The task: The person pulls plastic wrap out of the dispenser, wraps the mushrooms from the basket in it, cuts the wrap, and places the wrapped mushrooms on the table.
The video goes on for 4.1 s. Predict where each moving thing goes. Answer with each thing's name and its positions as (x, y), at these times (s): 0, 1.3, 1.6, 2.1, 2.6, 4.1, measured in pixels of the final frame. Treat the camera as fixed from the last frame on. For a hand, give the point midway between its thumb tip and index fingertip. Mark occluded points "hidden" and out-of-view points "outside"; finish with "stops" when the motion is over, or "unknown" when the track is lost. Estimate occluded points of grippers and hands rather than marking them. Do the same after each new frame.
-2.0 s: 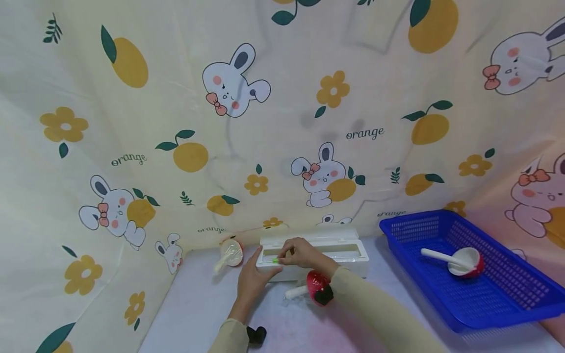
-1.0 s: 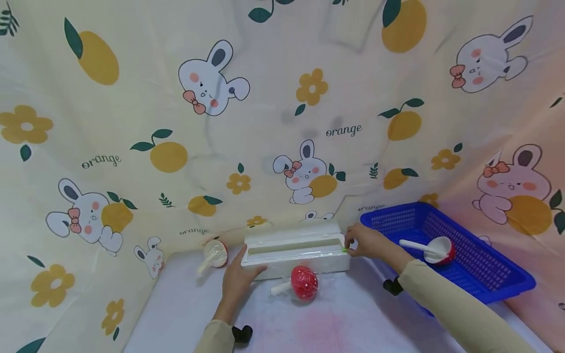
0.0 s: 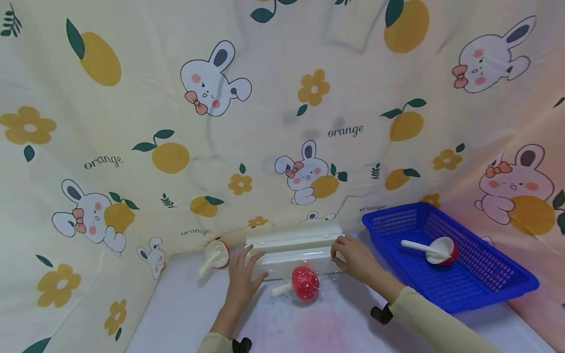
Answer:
left hand: (272, 264) (286, 298) (291, 286) (294, 289) (290, 282) (291, 285)
right hand: (338, 259) (323, 288) (317, 278) (317, 277) (317, 276) (322, 280)

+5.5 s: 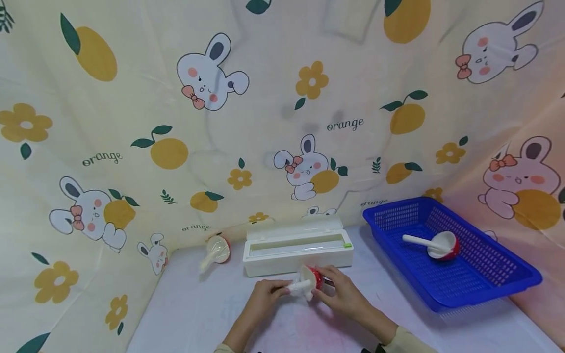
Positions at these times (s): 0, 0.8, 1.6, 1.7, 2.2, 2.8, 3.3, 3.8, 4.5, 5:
red and white toy mushroom: (306, 282) (307, 282) (306, 283) (306, 283) (302, 280) (298, 287) (291, 289) (262, 284) (227, 278) (217, 271)
left hand: (297, 287) (295, 282) (296, 287) (295, 287) (292, 282) (290, 293) (282, 297) (256, 296) (224, 291) (219, 287)
right hand: (317, 279) (318, 278) (318, 277) (318, 277) (319, 278) (313, 282) (312, 285) (329, 270) (344, 246) (340, 245)

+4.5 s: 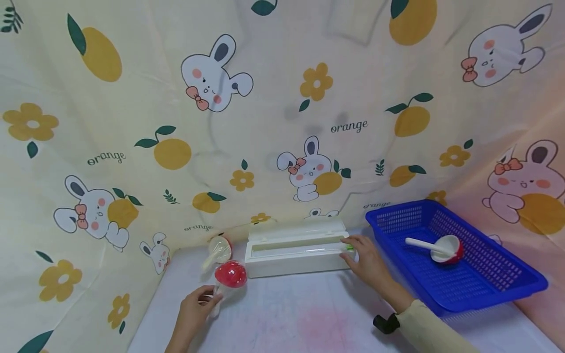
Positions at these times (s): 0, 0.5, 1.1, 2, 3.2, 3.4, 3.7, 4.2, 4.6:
red and white toy mushroom: (229, 278) (218, 272) (222, 273) stops
clear plastic wrap sheet: hidden hidden hidden (299, 253) (301, 244) (302, 244) (301, 243) stops
left hand: (226, 292) (221, 287) (220, 281) (263, 256) (266, 243) (269, 245) (267, 246) (266, 242) (264, 237)
right hand: (346, 248) (342, 247) (345, 250) (346, 249) (343, 240) (343, 238) (344, 238) (344, 234) (344, 229)

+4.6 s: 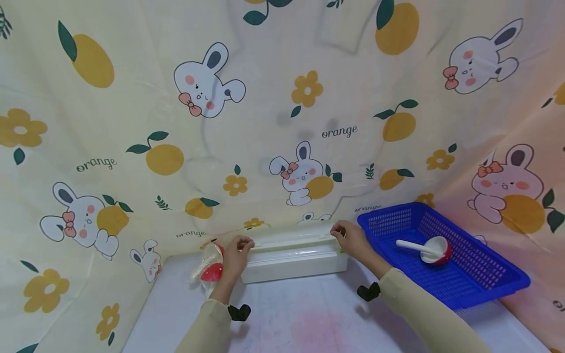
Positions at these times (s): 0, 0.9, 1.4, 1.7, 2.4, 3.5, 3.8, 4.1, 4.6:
clear plastic wrap sheet: (293, 243) (292, 236) (291, 232) (291, 229) (290, 223) (290, 230) (290, 240) (291, 249) (292, 268)
left hand: (257, 242) (254, 226) (252, 218) (250, 212) (247, 199) (242, 208) (241, 222) (239, 236) (245, 268)
right hand: (336, 232) (337, 217) (337, 209) (338, 202) (338, 188) (343, 199) (345, 219) (347, 238) (352, 274)

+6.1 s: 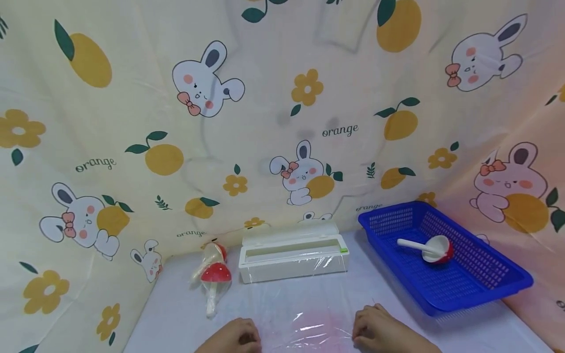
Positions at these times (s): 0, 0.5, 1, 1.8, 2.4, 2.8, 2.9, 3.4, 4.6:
right hand: (360, 343) (359, 337) (375, 298) (426, 255) (449, 248) (451, 250) (451, 251) (451, 251) (443, 241)

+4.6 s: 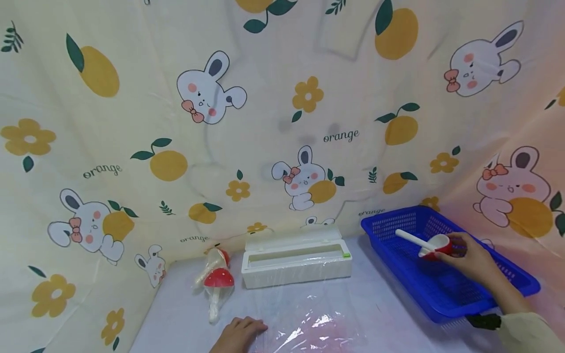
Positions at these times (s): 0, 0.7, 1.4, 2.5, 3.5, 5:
red and white toy mushroom: (433, 246) (415, 246) (375, 258) (307, 306) stops
left hand: (274, 344) (275, 343) (275, 342) outside (267, 352) (290, 314)
right hand: (447, 246) (431, 246) (391, 258) (321, 300) (316, 302) (333, 309)

